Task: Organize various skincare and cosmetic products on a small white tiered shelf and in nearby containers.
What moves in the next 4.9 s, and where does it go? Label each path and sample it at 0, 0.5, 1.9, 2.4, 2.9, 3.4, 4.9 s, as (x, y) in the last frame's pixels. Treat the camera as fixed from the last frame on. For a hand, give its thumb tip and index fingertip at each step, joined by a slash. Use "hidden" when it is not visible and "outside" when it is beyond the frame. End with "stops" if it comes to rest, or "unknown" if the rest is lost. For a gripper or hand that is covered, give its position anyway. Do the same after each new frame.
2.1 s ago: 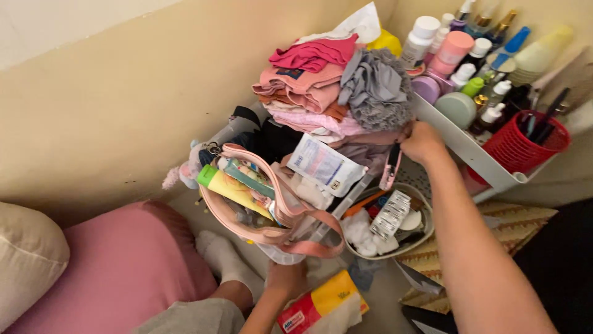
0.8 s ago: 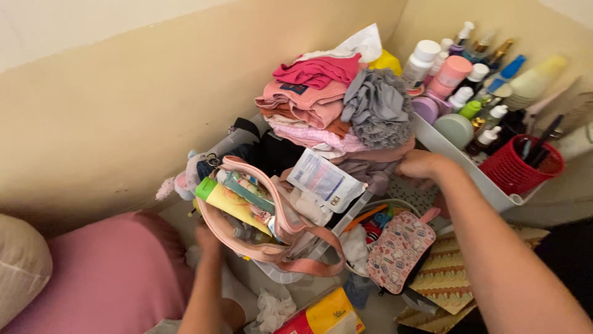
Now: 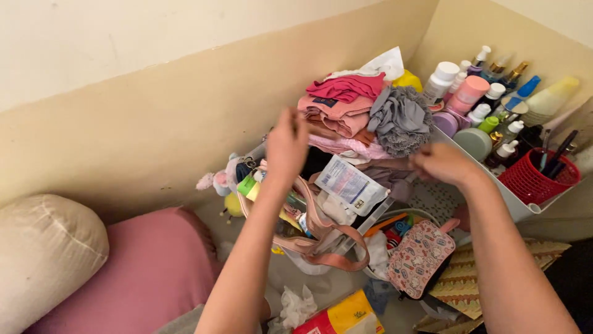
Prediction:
beige makeup tube: (419, 167) (367, 139) (561, 161) (553, 175) (518, 151) stops
left hand: (300, 116)/(296, 117) (361, 127)/(354, 129) (516, 174)/(527, 145) (499, 185)/(520, 149) (454, 169)/(467, 137) (422, 179)/(441, 153) (412, 142)/(424, 116)
right hand: (412, 158)/(414, 167) (367, 159)/(365, 143) (551, 160)/(592, 143) (531, 159)/(573, 163) (504, 166)/(550, 147) (499, 173)/(555, 150) (408, 191)/(399, 189)

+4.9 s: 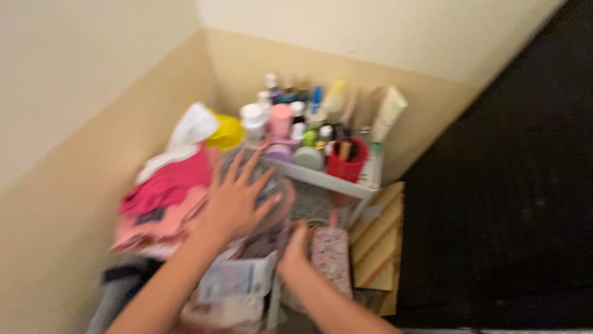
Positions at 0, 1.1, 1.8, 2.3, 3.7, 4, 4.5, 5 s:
light blue plastic cup: hidden outside outside outside outside outside (371, 333) (378, 310)
left hand: (276, 199)/(270, 168) (296, 229)/(274, 197) (294, 233)/(299, 184) (310, 226)/(298, 176) outside/(376, 291) outside/(376, 307) outside/(370, 299) (351, 333)/(368, 273)
right hand: (301, 217)/(293, 220) outside/(330, 316) outside/(309, 318) outside/(321, 316) outside outside outside/(366, 312) (384, 326)/(376, 276)

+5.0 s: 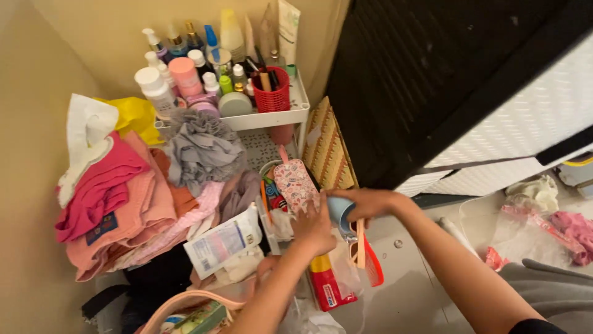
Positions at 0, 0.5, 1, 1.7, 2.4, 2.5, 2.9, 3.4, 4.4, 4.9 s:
light blue plastic cup: (341, 213) (317, 183) (306, 183) (301, 175) stops
peach sunglasses and red comb: (366, 252) (306, 239) (302, 222) (268, 211) (273, 191) (267, 176) (269, 162) (286, 167) (280, 165) (281, 73)
left hand: (329, 243)/(322, 192) (317, 202)/(331, 211) (318, 207)/(324, 211) (292, 209)/(277, 194) (286, 187)/(281, 179) (286, 181)/(273, 170) (286, 161)/(278, 159) (286, 161)/(272, 150) (277, 159)/(276, 155) (280, 160)/(275, 155)
right hand: (350, 221)/(329, 190) (321, 193)/(309, 166) (312, 181)/(305, 171) (323, 184)/(317, 168) (297, 188)/(292, 181) (293, 182)/(284, 176) (297, 175)/(286, 171) (307, 167)/(297, 169) (304, 167)/(301, 163) (295, 76)/(300, 63)

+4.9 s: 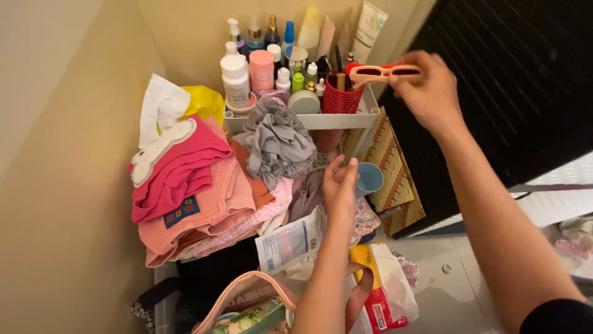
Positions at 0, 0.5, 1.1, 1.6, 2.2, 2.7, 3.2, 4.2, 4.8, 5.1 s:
pink patterned zip pouch: (363, 218) (363, 218) (363, 218) (363, 218) (363, 218) (363, 218) (363, 218) (373, 203) (333, 147) (333, 147)
light blue plastic cup: (368, 178) (368, 178) (368, 178) (368, 178) (368, 178) (368, 179) (407, 213) (448, 244) stops
peach sunglasses and red comb: (382, 73) (364, 71) (346, 72) (347, 72) (355, 71) stops
left hand: (353, 163)/(342, 158) (363, 119)/(340, 102) (350, 95)/(334, 62) (343, 104)/(329, 64) (353, 116)/(336, 73) (352, 169)/(345, 141) (358, 188)/(336, 154) (356, 195)/(352, 155) (352, 190)/(346, 151) (351, 187)/(345, 148)
right hand: (393, 78)/(399, 66) (381, 65)/(370, 57) (352, 76)/(339, 57) (351, 75)/(333, 44) (395, 149)/(377, 116) (358, 202)/(372, 159) (391, 231)/(403, 195) (370, 249)/(365, 235) (364, 231)/(366, 231) (350, 237)/(358, 217)

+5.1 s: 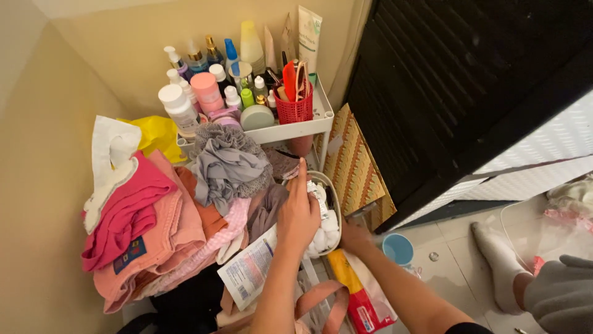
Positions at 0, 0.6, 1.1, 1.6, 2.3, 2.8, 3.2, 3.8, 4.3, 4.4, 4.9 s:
small light blue packet: hidden (348, 206) (327, 190) (331, 179) (319, 182) (314, 175) (308, 182) (299, 98) stops
left hand: (312, 196)/(299, 159) (321, 193)/(303, 164) (311, 187)/(311, 176) (313, 185)/(313, 180) (315, 186)/(307, 168) (312, 181)/(304, 172) (303, 175)/(297, 174) (319, 187)/(303, 175) (315, 185)/(302, 174) stops
right hand: (334, 238)/(339, 217) (346, 209)/(352, 188) (338, 184)/(340, 177) (331, 169)/(340, 164) (321, 186)/(326, 158) (318, 178)/(323, 172) (309, 191)/(311, 175) (302, 89)/(297, 80) (298, 100)/(291, 95) (301, 101)/(291, 99) (308, 92)/(300, 91)

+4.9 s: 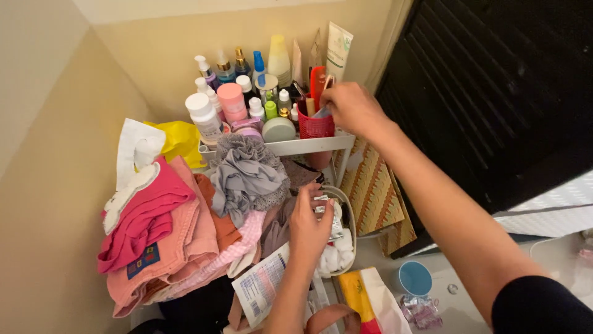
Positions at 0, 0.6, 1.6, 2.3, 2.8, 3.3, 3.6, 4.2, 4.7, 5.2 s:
pink patterned zip pouch: (303, 173) (303, 173) (303, 173) (303, 173) (303, 173) (297, 172) (291, 164) (318, 168) (362, 212) (385, 216)
small light blue packet: (322, 112) (311, 112) (308, 110) (311, 111) stops
left hand: (330, 202)/(318, 187) (329, 201)/(318, 185) (328, 199)/(316, 185) (305, 194)/(297, 176) (314, 194)/(299, 175) (334, 171)/(309, 160) (325, 166)/(300, 154) (333, 175)/(297, 158) (364, 182)/(325, 169) (369, 199)/(342, 154)
right hand: (333, 105)/(325, 103) (318, 111)/(307, 108) (309, 101)/(305, 96) (318, 117)/(309, 111) (329, 115)/(321, 106) (329, 174)/(323, 167) (312, 168)/(314, 155) (332, 176)/(326, 171) (390, 231)/(386, 209) (412, 254)/(403, 211)

